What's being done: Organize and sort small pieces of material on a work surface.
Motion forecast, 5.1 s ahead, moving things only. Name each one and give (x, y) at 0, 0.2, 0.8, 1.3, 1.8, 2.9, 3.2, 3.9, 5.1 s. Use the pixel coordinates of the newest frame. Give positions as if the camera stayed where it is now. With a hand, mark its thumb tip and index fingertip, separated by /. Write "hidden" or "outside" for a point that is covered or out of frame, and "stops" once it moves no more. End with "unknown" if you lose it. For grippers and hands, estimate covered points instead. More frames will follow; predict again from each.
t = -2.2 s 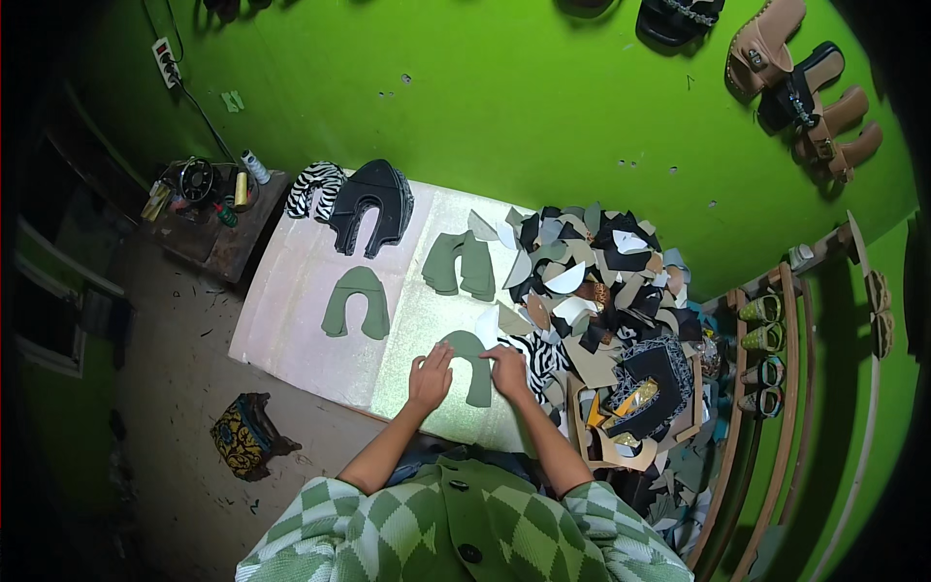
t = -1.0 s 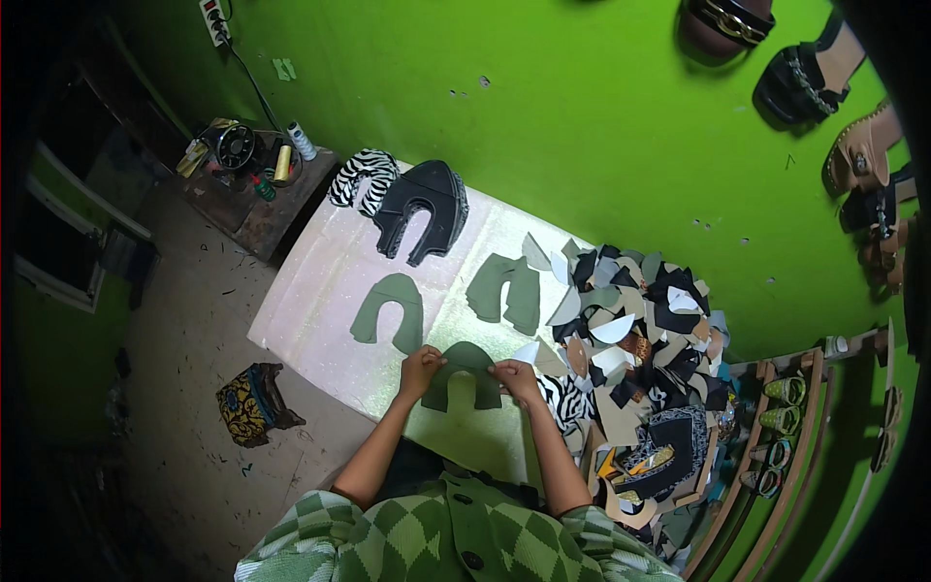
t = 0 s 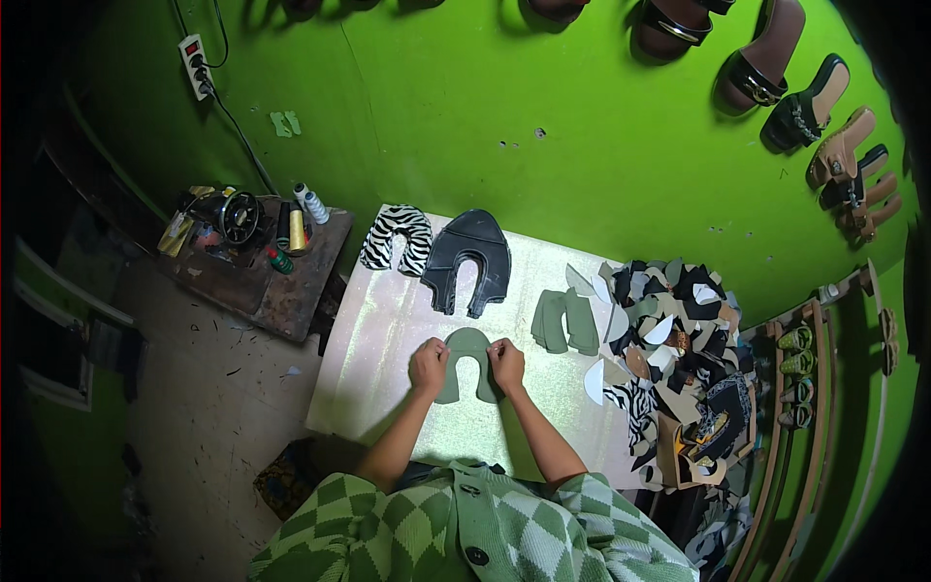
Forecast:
green flat-topped U-shaped piece: (563, 303) (563, 303) (563, 303) (563, 303) (567, 302) (560, 383) (559, 392) (575, 397) (575, 397)
left hand: (446, 350)/(441, 348) (442, 350)/(437, 348) (465, 373)/(458, 344) (462, 376)/(456, 344) (509, 332)/(511, 310) (536, 376)/(534, 370) (527, 398)/(538, 376) (533, 405)/(542, 383) unknown
right hand: (488, 348)/(494, 348) (486, 351)/(493, 351) (470, 373)/(471, 345) (469, 372)/(468, 346) (570, 323)/(569, 301) (577, 389)/(578, 383) (575, 403)/(578, 387) (653, 379)/(664, 359) (643, 323)/(647, 298)

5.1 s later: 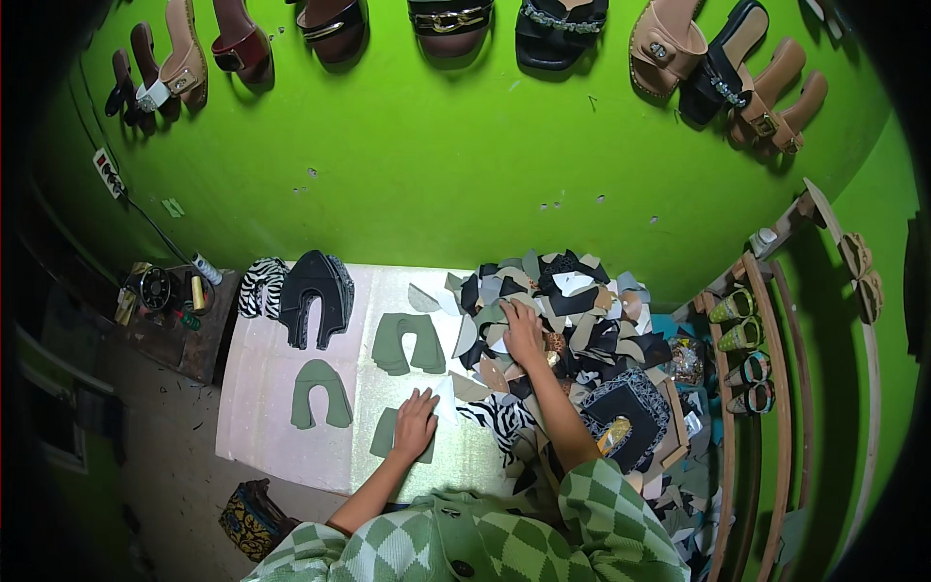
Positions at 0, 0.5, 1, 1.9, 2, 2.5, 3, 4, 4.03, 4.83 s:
green angular scrap: (512, 303) (512, 307) (521, 349) (460, 343) (465, 341) (465, 306) (455, 341) (453, 332) stops
right hand: (509, 331)/(506, 303) (539, 310)/(541, 306) (540, 341)/(537, 336) (525, 361)/(532, 342) (533, 343)/(541, 329) (575, 305)/(608, 284) (565, 384)/(567, 370) (504, 393)/(513, 374) (499, 396)/(509, 376) (567, 399)/(572, 374)

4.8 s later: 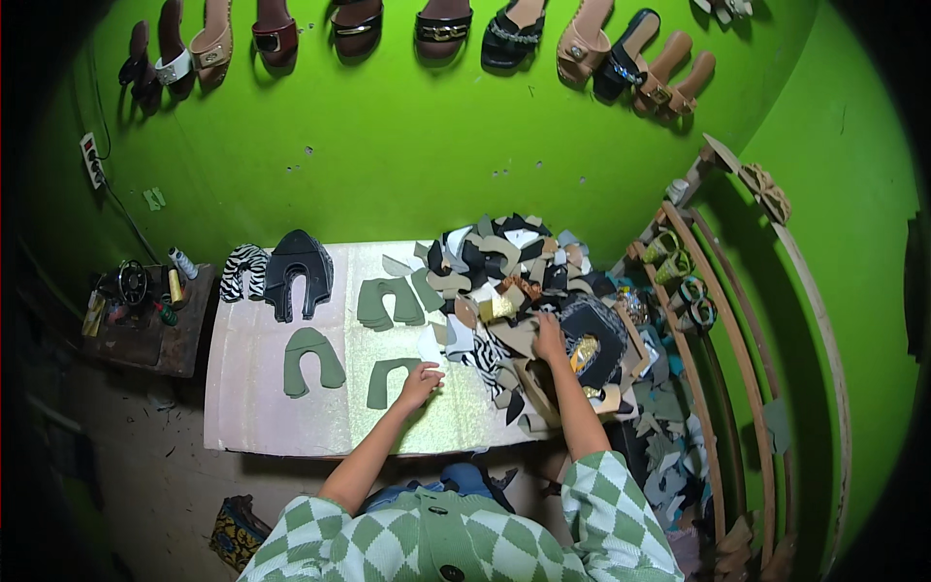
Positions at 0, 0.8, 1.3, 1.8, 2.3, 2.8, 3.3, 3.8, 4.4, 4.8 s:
green half-moon toe cap: hidden (491, 336) (489, 343) (480, 342) (441, 337) (395, 364) (403, 360) (400, 362) (394, 353) (395, 355)
left hand: (439, 374)/(439, 364) (485, 343)/(475, 331) (475, 339)/(468, 330) (464, 336)/(459, 328) (427, 330)/(425, 326) (381, 368)/(378, 364) (379, 365)/(379, 365) (375, 367)/(374, 359) (378, 359)/(374, 359) (378, 358)/(377, 358)
right hand: (534, 336)/(534, 313) (502, 335)/(502, 331) (499, 339)/(499, 339) (485, 332)/(481, 326) (452, 336)/(453, 331) (415, 358)/(412, 357) (425, 352)/(423, 351) (420, 357)/(418, 356) (412, 362)/(414, 357) (410, 363)/(417, 359)

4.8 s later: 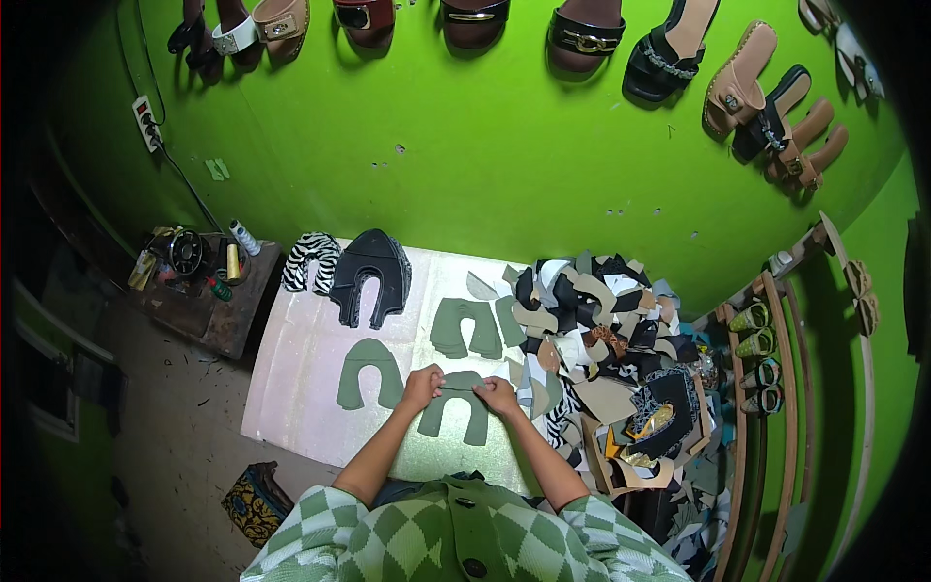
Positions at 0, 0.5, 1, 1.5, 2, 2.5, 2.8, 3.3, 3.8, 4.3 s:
green flat-topped U-shaped piece: (457, 394) (457, 394) (457, 394) (457, 394) (457, 394) (457, 394) (457, 394) (459, 394) (458, 392) (436, 394)
green half-moon toe cap: (461, 380) (461, 381) (460, 382) (460, 384) (460, 382) (461, 383) (461, 383) (461, 383) (461, 381) (438, 382)
left hand: (442, 381)/(441, 380) (442, 387)/(439, 379) (441, 387)/(437, 377) (440, 388)/(435, 378) (440, 386)/(436, 381) (440, 408)/(451, 391) (447, 401)/(450, 389) (444, 390)/(440, 378) (444, 388)/(433, 386) (416, 388)/(409, 386)
right hand: (474, 389)/(482, 384) (473, 390)/(483, 389) (479, 392)/(484, 393) (481, 395)/(485, 395) (483, 394)/(486, 390) (476, 409)/(464, 391) (491, 409)/(481, 394) (483, 394)/(489, 391) (481, 396)/(489, 397) (462, 391)/(465, 391)

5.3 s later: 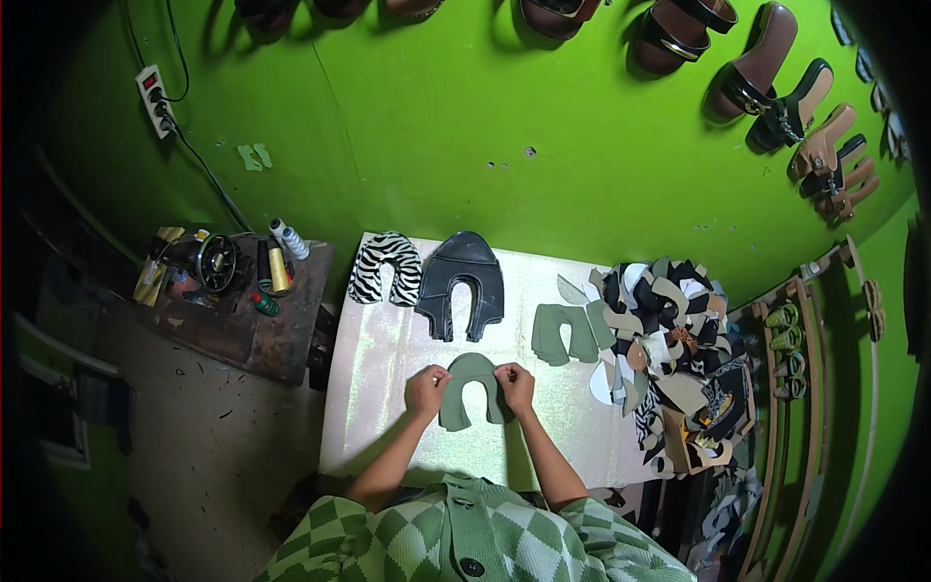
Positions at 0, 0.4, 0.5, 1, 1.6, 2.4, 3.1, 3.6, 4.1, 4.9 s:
green flat-topped U-shaped piece: (563, 314) (563, 314) (563, 314) (563, 314) (563, 314) (563, 315) (572, 376) (579, 423) stops
green half-moon toe cap: hidden hidden hidden hidden hidden hidden hidden hidden (627, 396) (593, 407)
left hand: (450, 377)/(445, 376) (459, 387)/(455, 368) (467, 397)/(462, 370) (466, 405)/(461, 372) (511, 363)/(509, 350) (530, 348)/(521, 342) (530, 403)/(521, 400) (537, 447)/(538, 422) (531, 451)/(536, 428) (590, 419)/(590, 406)
right hand: (498, 372)/(500, 372) (493, 384)/(490, 369) (485, 392)/(482, 373) (478, 399)/(476, 373) (575, 350)/(577, 343) (575, 342)/(579, 342) (584, 398)/(589, 396) (582, 447)/(589, 427) (613, 419)/(618, 404) (595, 407)/(591, 397)

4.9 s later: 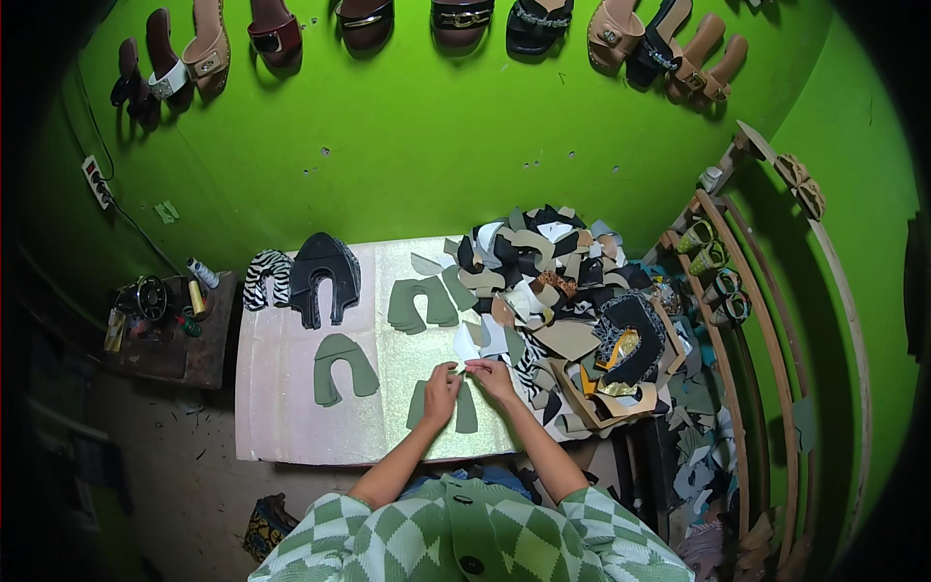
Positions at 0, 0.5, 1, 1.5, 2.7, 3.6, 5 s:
green half-moon toe cap: (464, 370) (455, 371) (457, 377) (447, 364) (444, 377) stops
left hand: (459, 381)/(456, 368) (455, 394)/(441, 379) (454, 388)/(442, 380) (435, 371)/(432, 366) (423, 384)/(419, 382) (433, 409)/(432, 385) (419, 390)/(415, 390)
right hand: (471, 371)/(467, 362) (467, 365)/(462, 353) (468, 372)/(464, 366) (461, 374)/(464, 375) (463, 386)/(472, 384) (461, 399)/(445, 384) (462, 387)/(466, 384)

